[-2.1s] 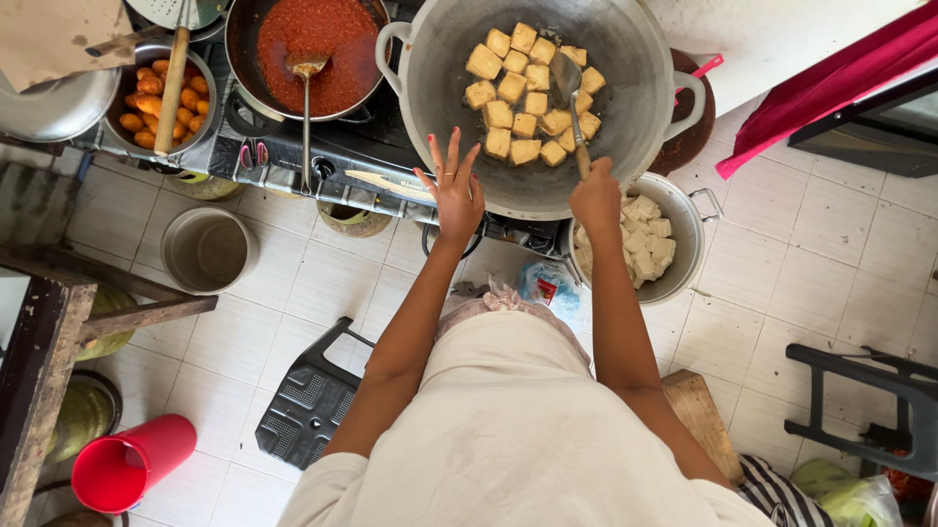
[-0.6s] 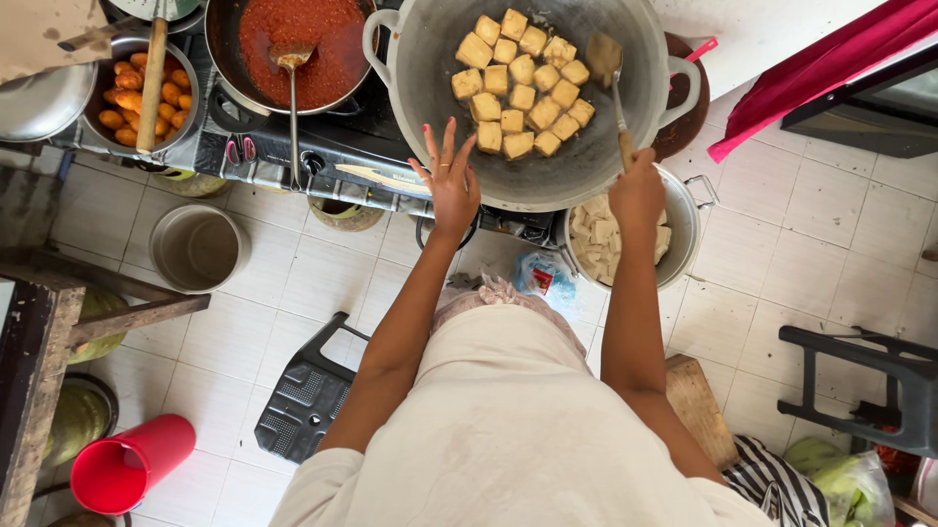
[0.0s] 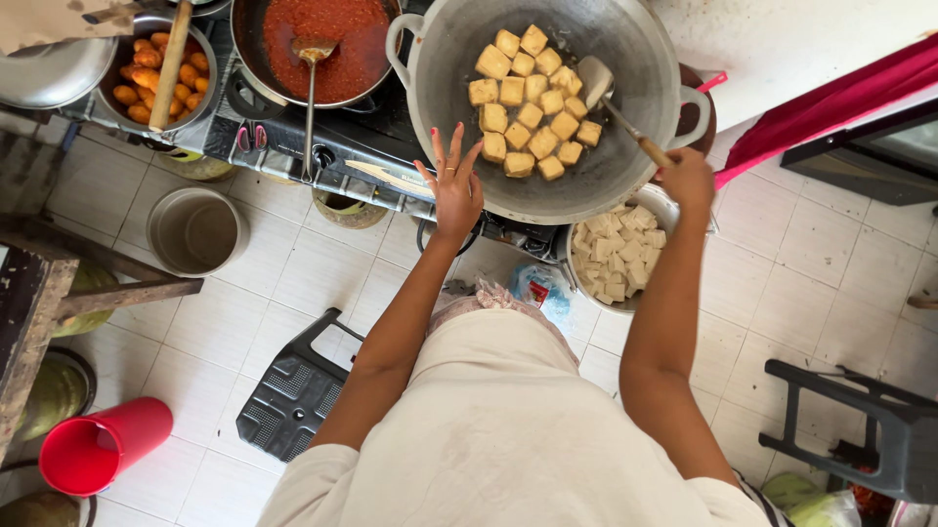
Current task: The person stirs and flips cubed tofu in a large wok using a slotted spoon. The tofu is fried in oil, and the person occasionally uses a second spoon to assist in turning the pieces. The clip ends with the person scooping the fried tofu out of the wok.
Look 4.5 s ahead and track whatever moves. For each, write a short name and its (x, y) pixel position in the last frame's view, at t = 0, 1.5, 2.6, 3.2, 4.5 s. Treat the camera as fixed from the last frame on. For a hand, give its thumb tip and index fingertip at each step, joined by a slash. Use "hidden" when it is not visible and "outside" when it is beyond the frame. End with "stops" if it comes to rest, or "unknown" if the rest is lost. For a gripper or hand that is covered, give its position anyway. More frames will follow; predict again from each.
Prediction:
metal spatula with wooden handle: (619, 117) (643, 130) (618, 119) (605, 128) (586, 83)
left hand: (469, 175)/(484, 143) (472, 180)/(488, 150) (490, 169)/(508, 143) (485, 174)/(501, 145) (474, 174)/(487, 146)
right hand: (653, 161)/(662, 146) (683, 184)/(687, 172) (663, 177)/(664, 163) (637, 179)/(640, 165) (626, 145)/(623, 122)

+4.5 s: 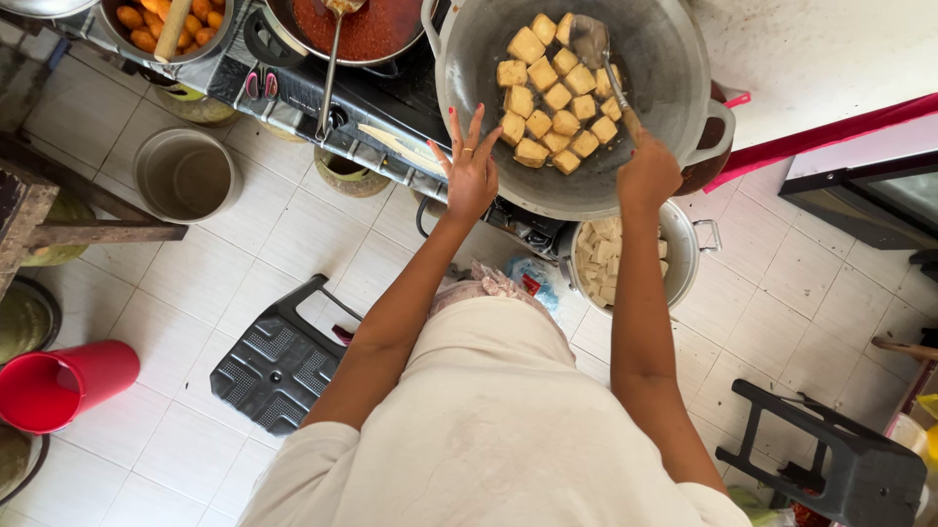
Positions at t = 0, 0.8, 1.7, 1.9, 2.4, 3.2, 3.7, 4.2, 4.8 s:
metal spatula with wooden handle: (611, 82) (597, 106) (600, 93) (601, 85) (598, 73) (594, 75) (589, 82) (590, 81) (603, 134)
right hand: (641, 151)/(641, 127) (649, 190)/(651, 165) (632, 165)/(638, 143) (630, 167)/(636, 141) (616, 144)/(622, 112) (631, 147)/(635, 127) (624, 148)/(628, 130) (621, 149)/(624, 127) (658, 190)/(657, 172)

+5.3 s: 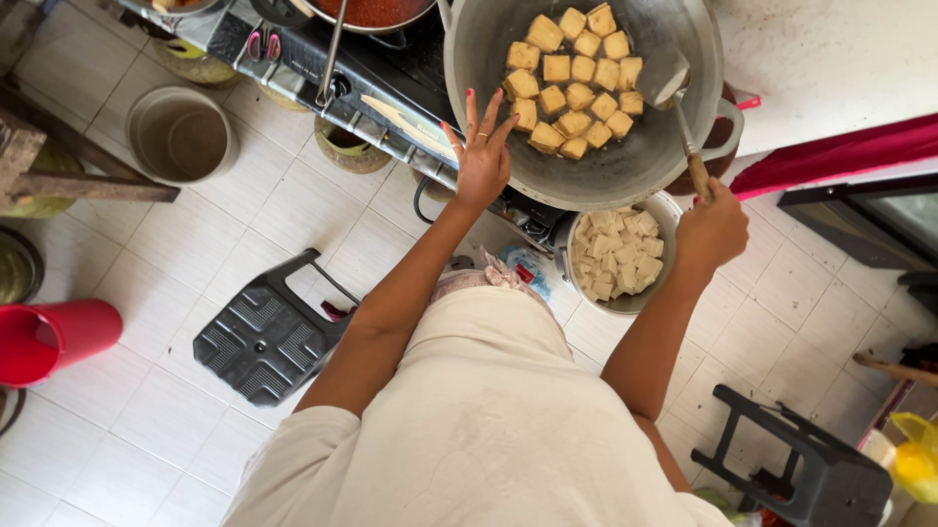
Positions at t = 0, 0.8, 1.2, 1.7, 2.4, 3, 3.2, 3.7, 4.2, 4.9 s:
metal spatula with wooden handle: (684, 129) (634, 114) (621, 95) (635, 99) (686, 119) (668, 135) (672, 138) (664, 129) (665, 132) (647, 134)
left hand: (496, 146)/(517, 122) (471, 151)/(487, 128) (474, 148)/(491, 124) (484, 149)/(504, 128) (500, 152)/(520, 129) (511, 157)/(530, 135) (512, 157)/(532, 135) (505, 154)/(524, 134) (511, 154)/(532, 132) (504, 149)/(525, 129)
right hand: (704, 203)/(715, 180) (650, 201)/(663, 177) (638, 176)/(649, 154) (649, 199)/(661, 173) (680, 222)/(700, 198) (659, 231)/(656, 221) (661, 222)/(682, 203) (670, 201)/(685, 180) (691, 221)/(701, 195) (662, 213)/(673, 190)

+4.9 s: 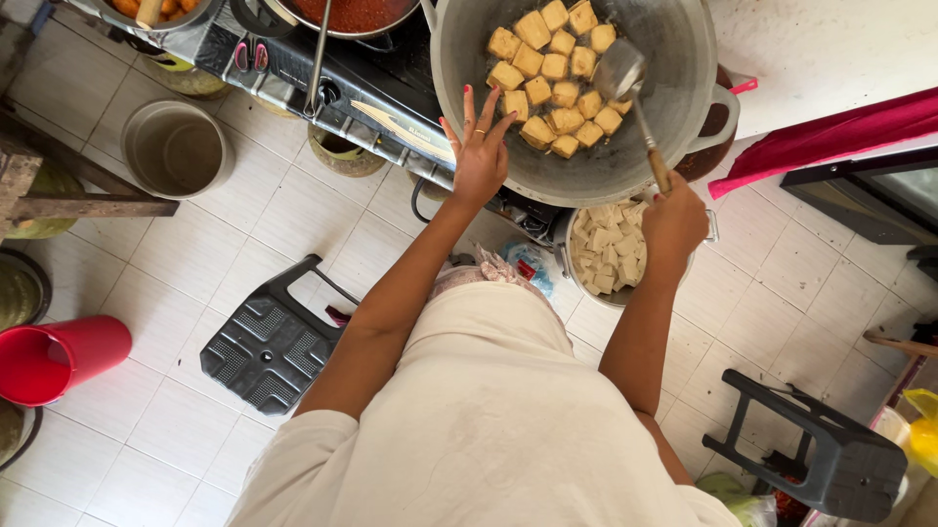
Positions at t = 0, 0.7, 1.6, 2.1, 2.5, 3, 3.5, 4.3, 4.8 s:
metal spatula with wooden handle: (640, 117) (653, 129) (620, 156) (576, 108) (578, 106) (608, 129) (603, 95) (624, 102) (658, 79)
left hand: (496, 141)/(515, 119) (505, 146)/(527, 123) (500, 142)/(514, 99) (493, 143)/(511, 110) (495, 144)/(515, 115) (500, 142)/(521, 115) (502, 143)/(522, 116) (501, 139)/(522, 114) (488, 135)/(508, 110)
right hand: (659, 198)/(669, 173) (677, 212)/(686, 188) (671, 178)/(670, 179) (604, 145)/(616, 133) (609, 149)/(613, 143) (644, 166)/(651, 155) (631, 161)/(637, 139) (665, 175)/(667, 152) (676, 162)/(682, 134)

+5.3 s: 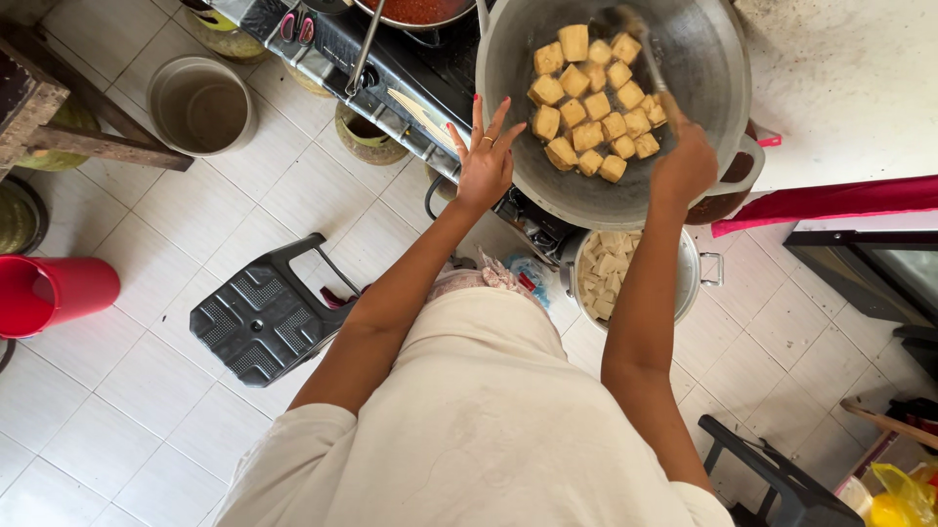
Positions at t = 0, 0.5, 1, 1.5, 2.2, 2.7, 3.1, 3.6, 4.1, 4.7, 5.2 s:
metal spatula with wooden handle: (652, 72) (625, 116) (660, 190) (703, 152) (654, 174) (644, 169) (633, 159) (632, 172) (691, 220) (715, 179) (721, 151)
batch of golden fried tofu cubes: (594, 104) (596, 115) (599, 108) (605, 104) (605, 104) (605, 104) (605, 104) (608, 109) (614, 86) stops
left hand: (500, 152)/(521, 129) (518, 156)/(543, 137) (524, 161)/(548, 144) (519, 159)/(542, 140) (531, 161)/(554, 143) (531, 161)/(553, 143) (535, 164)/(559, 146) (535, 161)/(558, 145) (533, 164)/(557, 145) (538, 63)/(561, 20) (582, 65)/outside
right hand: (681, 148)/(680, 114) (700, 179)/(680, 152) (743, 259)/(725, 229) (737, 264)/(751, 234) (655, 249)/(670, 243) (666, 257)/(682, 251) (652, 251)/(669, 245) (644, 247)/(661, 242) (709, 298)/(727, 291) (710, 272)/(729, 264) (696, 231)/(719, 213)

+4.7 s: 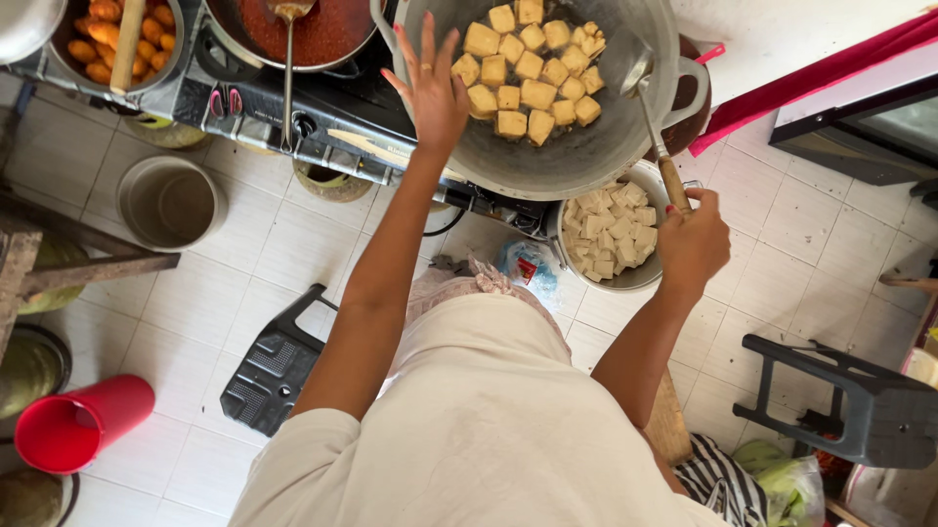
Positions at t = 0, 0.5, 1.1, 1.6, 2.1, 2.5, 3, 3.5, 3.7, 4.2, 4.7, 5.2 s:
metal spatula with wooden handle: (649, 123) (647, 94) (625, 65) (605, 74) (601, 78) (633, 94) (636, 101) (606, 93) (605, 85) (587, 88) (538, 90) (537, 82)
left hand: (450, 72)/(455, 28) (490, 60)/outside (490, 81)/(475, 25) (495, 77)/(481, 26) (479, 94)/(462, 48) (468, 108)/(450, 64) (469, 111)/(451, 67) (468, 106)/(452, 61) (470, 103)/(453, 60) (472, 103)/(454, 60) (469, 99)/(451, 56) (465, 99)/(443, 56)
right hand: (674, 210)/(689, 197) (650, 176)/(666, 152) (643, 140)/(651, 115) (645, 146)/(653, 122) (627, 158)/(633, 131) (638, 168)/(650, 142) (650, 174)/(659, 149) (634, 165)/(642, 144) (632, 161)/(640, 137) (619, 158)/(624, 135) (586, 158)/(587, 135) (582, 139)/(583, 119)

